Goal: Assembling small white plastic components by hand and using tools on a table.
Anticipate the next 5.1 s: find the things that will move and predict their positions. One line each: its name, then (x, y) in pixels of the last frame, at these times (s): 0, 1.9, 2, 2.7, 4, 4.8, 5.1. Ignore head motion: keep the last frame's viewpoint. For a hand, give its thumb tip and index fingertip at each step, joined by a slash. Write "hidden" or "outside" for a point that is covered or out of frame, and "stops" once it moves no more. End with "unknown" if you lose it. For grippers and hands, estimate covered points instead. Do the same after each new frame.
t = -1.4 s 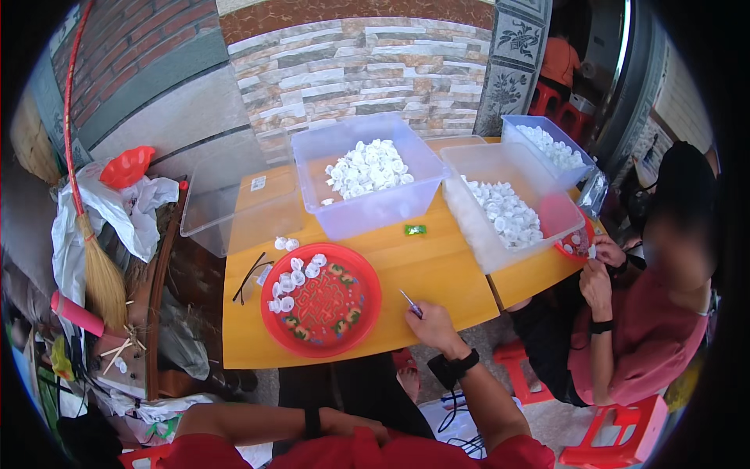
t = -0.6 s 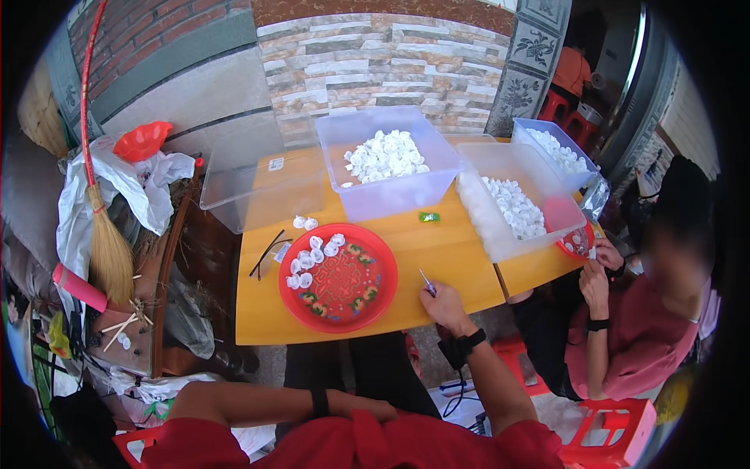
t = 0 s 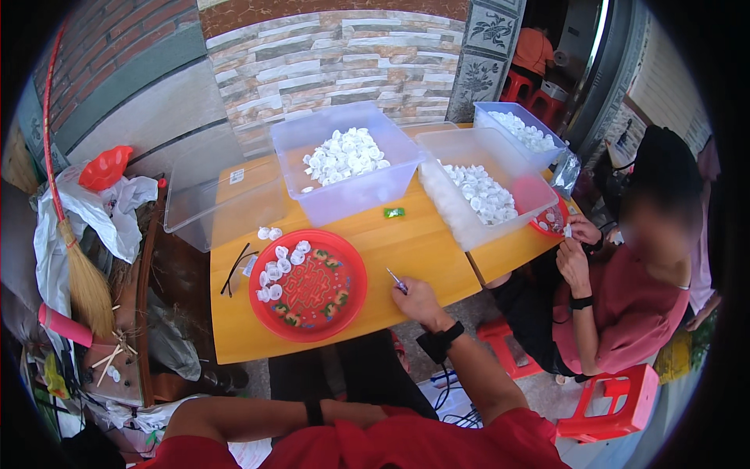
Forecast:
small purple-handled screwdriver: (398, 283) (336, 301) (329, 300) (256, 206) (335, 296) (297, 291) (325, 287)
round red patterned tray: (308, 285) (321, 287) (321, 287) (322, 293) (321, 288) (333, 289) (333, 289)
round white plastic component: (275, 292) (275, 292) (275, 292) (275, 292) (275, 292) (290, 295) (298, 299)
left hand: (375, 445)/(389, 439) (310, 342)/(305, 330) (311, 342)/(305, 330) (307, 345)/(302, 335) (305, 345)/(299, 332) (320, 353)/(319, 338) (307, 334)/(300, 316)
right hand: (394, 289)/(399, 293) (343, 305)/(338, 284) (337, 303)/(332, 283) (269, 211)/(262, 183) (347, 299)/(348, 291) (310, 291)/(310, 290) (320, 301)/(330, 302)

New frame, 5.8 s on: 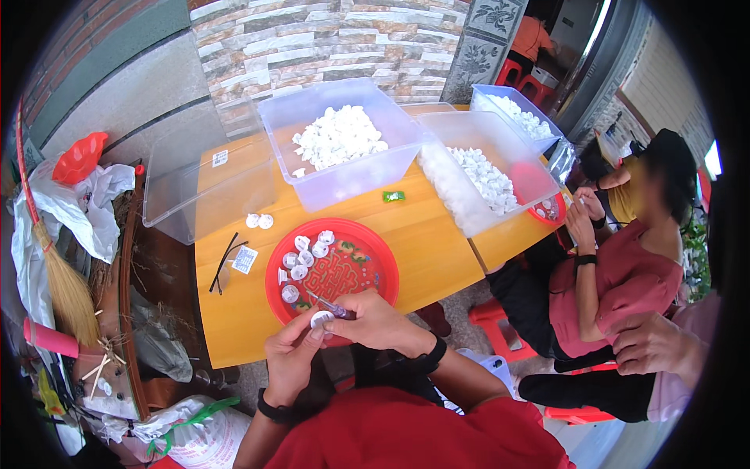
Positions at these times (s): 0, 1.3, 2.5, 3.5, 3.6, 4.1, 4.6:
small purple-handled screwdriver: (335, 308) (345, 334) (339, 329) (336, 330) (339, 330) (338, 331) (350, 327)
right hand: (327, 324)/(330, 322) (364, 345)/(352, 329) (362, 347)/(345, 319) (355, 349)/(339, 324) (356, 346)/(339, 321) (360, 341)/(335, 314) (360, 342)/(354, 335)

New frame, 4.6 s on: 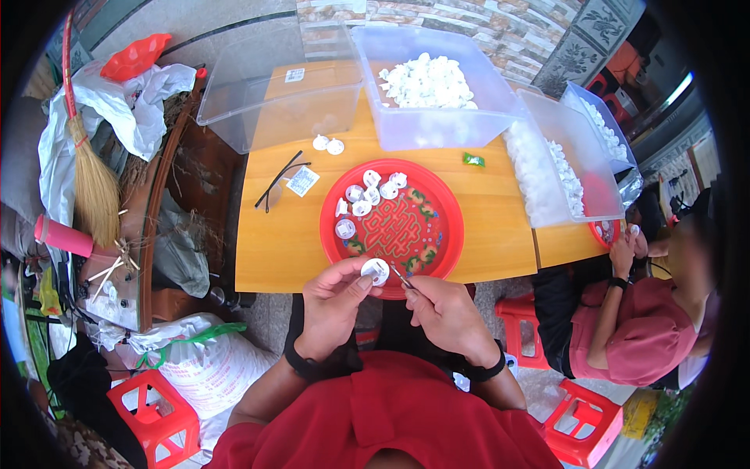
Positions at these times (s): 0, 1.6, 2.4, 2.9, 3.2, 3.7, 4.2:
right hand: (410, 301)/(404, 291) (413, 296)/(412, 276) (413, 307)/(397, 267) (412, 307)/(396, 271) (414, 303)/(393, 273) (414, 304)/(401, 280) (410, 306)/(402, 281)

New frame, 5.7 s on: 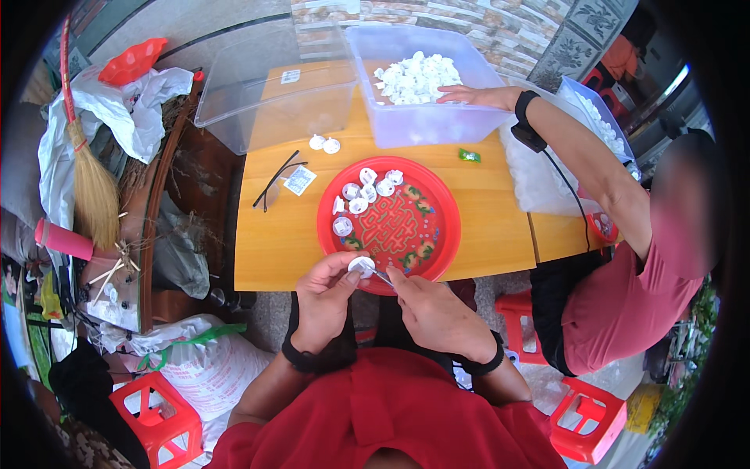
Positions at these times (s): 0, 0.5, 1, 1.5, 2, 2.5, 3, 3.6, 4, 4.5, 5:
right hand: (408, 303)/(397, 271) (408, 307)/(400, 276) (408, 319)/(398, 278) (403, 301)/(394, 271) (397, 304)/(386, 271) (406, 312)/(402, 271) (407, 308)/(398, 271) (427, 307)/(405, 279) (420, 314)/(401, 279) (413, 303)/(398, 271) (423, 299)/(407, 273)

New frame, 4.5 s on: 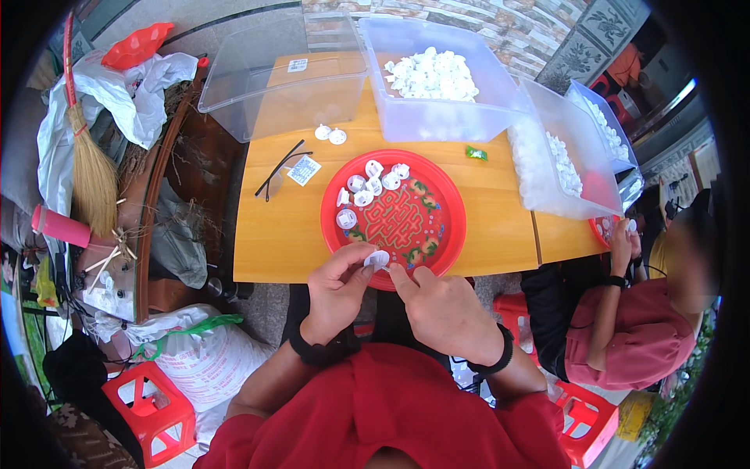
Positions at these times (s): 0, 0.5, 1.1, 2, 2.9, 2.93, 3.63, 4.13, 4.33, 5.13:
small purple-handled screwdriver: (387, 270) (394, 268) (393, 274) (399, 250) (465, 235) (462, 238) (476, 203) (429, 238) (446, 237) (393, 266)
round white plastic component: (346, 218) (346, 218) (346, 218) (346, 218) (347, 219) (347, 218) (360, 239) (411, 248) (427, 246) (361, 255)
left hand: (371, 269)/(375, 250) (372, 268)/(375, 245) (366, 269)/(366, 247) (381, 279)/(383, 255) (344, 233)/(349, 221) (344, 232)/(349, 221) (356, 245)/(351, 228) (394, 250)/(406, 232) (413, 259)/(421, 232) (350, 265)/(354, 239)
right hand: (416, 300)/(403, 267) (427, 296)/(412, 269) (413, 301)/(406, 270) (394, 264)/(400, 261) (456, 241)/(463, 236) (455, 243)/(462, 238) (476, 205)/(492, 164) (420, 253)/(422, 244) (432, 254)/(433, 247) (402, 287)/(395, 262)

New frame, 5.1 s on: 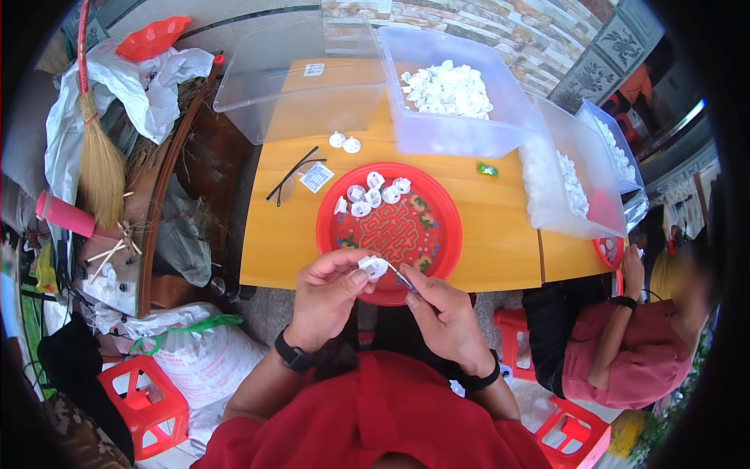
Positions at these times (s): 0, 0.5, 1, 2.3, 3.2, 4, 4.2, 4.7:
small purple-handled screwdriver: (403, 279) (391, 288) (392, 288) (395, 283) (394, 283) (390, 278) stops
left hand: (361, 276)/(367, 250) (354, 276)/(358, 251) (358, 277)/(362, 253) (370, 280)/(370, 254) (378, 287)/(381, 264) (364, 276)/(366, 253) (368, 276)/(369, 255) (372, 279)/(371, 257)
right hand: (410, 300)/(405, 275) (404, 308)/(398, 281) (405, 308)/(401, 279) (413, 309)/(407, 279) (415, 314)/(407, 280) (404, 312)/(399, 276) (401, 311)/(398, 276) (398, 315)/(397, 276)

